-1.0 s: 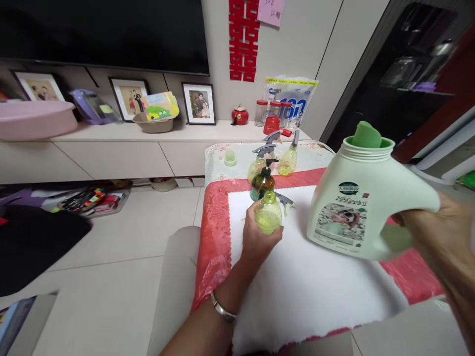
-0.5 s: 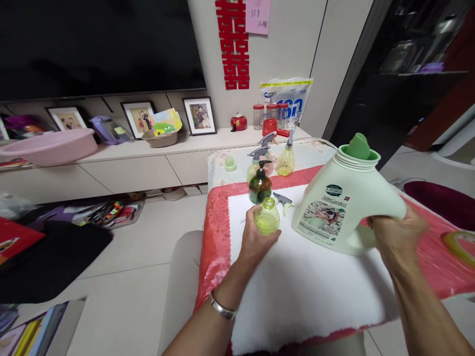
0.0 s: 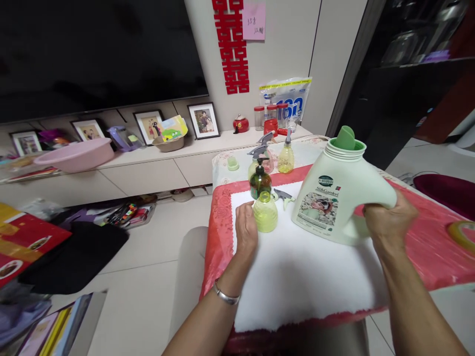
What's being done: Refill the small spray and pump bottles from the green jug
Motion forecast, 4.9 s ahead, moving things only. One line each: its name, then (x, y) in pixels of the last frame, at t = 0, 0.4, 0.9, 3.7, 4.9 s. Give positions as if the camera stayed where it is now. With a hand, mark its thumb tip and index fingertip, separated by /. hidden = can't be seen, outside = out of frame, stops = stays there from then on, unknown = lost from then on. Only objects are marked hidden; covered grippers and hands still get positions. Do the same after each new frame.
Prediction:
pale green detergent jug: (339, 196) (340, 194) (339, 196) (308, 196) (308, 196)
translucent yellow spray bottle: (265, 214) (265, 214) (265, 214) (260, 206) (258, 204)
grey and pale green spray head: (284, 196) (284, 196) (284, 196) (358, 186) (280, 180)
left hand: (247, 207)/(255, 205) (245, 203)/(246, 193) (252, 212)/(254, 214) (268, 203)/(264, 191) (269, 204)/(264, 191)
right hand: (366, 202)/(368, 194) (365, 200)/(368, 193) (366, 201)/(369, 195) (331, 202)/(339, 181) (257, 186)/(257, 174)

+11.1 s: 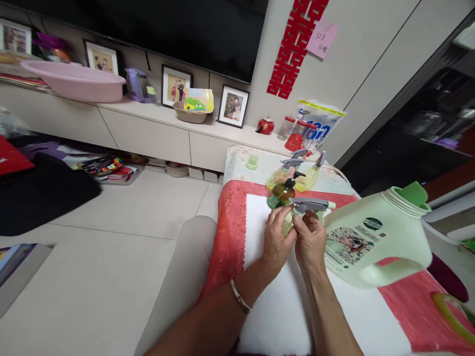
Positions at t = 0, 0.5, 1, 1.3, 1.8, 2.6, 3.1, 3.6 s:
translucent yellow spray bottle: (289, 222) (289, 223) (289, 222) (289, 222) (289, 222) (291, 224) (289, 225) (306, 239)
grey and pale green spray head: (312, 206) (312, 207) (311, 207) (312, 207) (311, 207) (313, 207) (313, 207) (338, 239)
left hand: (294, 223)/(293, 206) (294, 223)/(294, 206) (293, 223)/(293, 206) (295, 222)/(294, 206) (295, 222)/(291, 205) (296, 234)/(287, 207) (293, 237)/(281, 210) (315, 258)/(300, 215)
right hand: (294, 215)/(298, 210) (293, 214)/(298, 210) (295, 215)/(297, 211) (295, 215)/(295, 215) (295, 214)/(294, 212) (296, 213)/(295, 217) (297, 213)/(295, 216) (306, 254)/(311, 220)

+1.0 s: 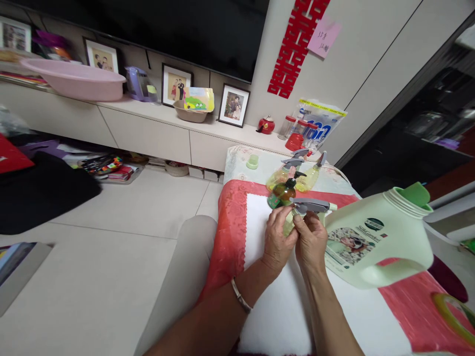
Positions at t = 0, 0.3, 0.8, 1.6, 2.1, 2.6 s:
translucent yellow spray bottle: (289, 222) (290, 222) (289, 222) (292, 224) (290, 225) (307, 240)
grey and pale green spray head: (312, 207) (313, 207) (312, 207) (314, 207) (314, 207) (340, 240)
left hand: (294, 223)/(294, 206) (296, 223)/(295, 206) (296, 222)/(292, 205) (297, 234)/(288, 207) (293, 237)/(282, 210) (316, 258)/(301, 215)
right hand: (296, 215)/(298, 211) (296, 215)/(296, 215) (296, 214)/(295, 212) (297, 213)/(295, 217) (298, 213)/(296, 217) (306, 255)/(312, 220)

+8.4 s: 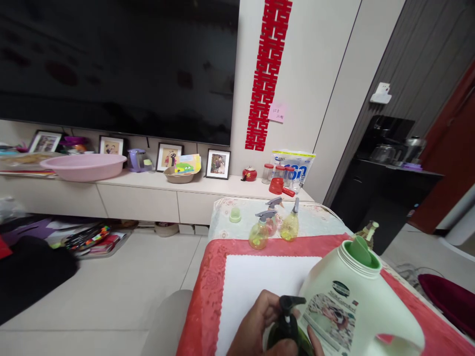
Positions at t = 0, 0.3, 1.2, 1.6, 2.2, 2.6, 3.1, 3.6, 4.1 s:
pale green detergent jug: (352, 308) (352, 308) (352, 308) (352, 308) (359, 310) (359, 313) (369, 321) (380, 329) (376, 323)
dark green pump bottle: hidden hidden outside (274, 321) (262, 284) stops
black pump head with tube: (288, 311) (276, 297) (249, 249) stops
left hand: (297, 347)/(291, 314) (287, 324)/(283, 295) (254, 262)/(246, 259) outside/(270, 282) (272, 305)/(256, 263) stops

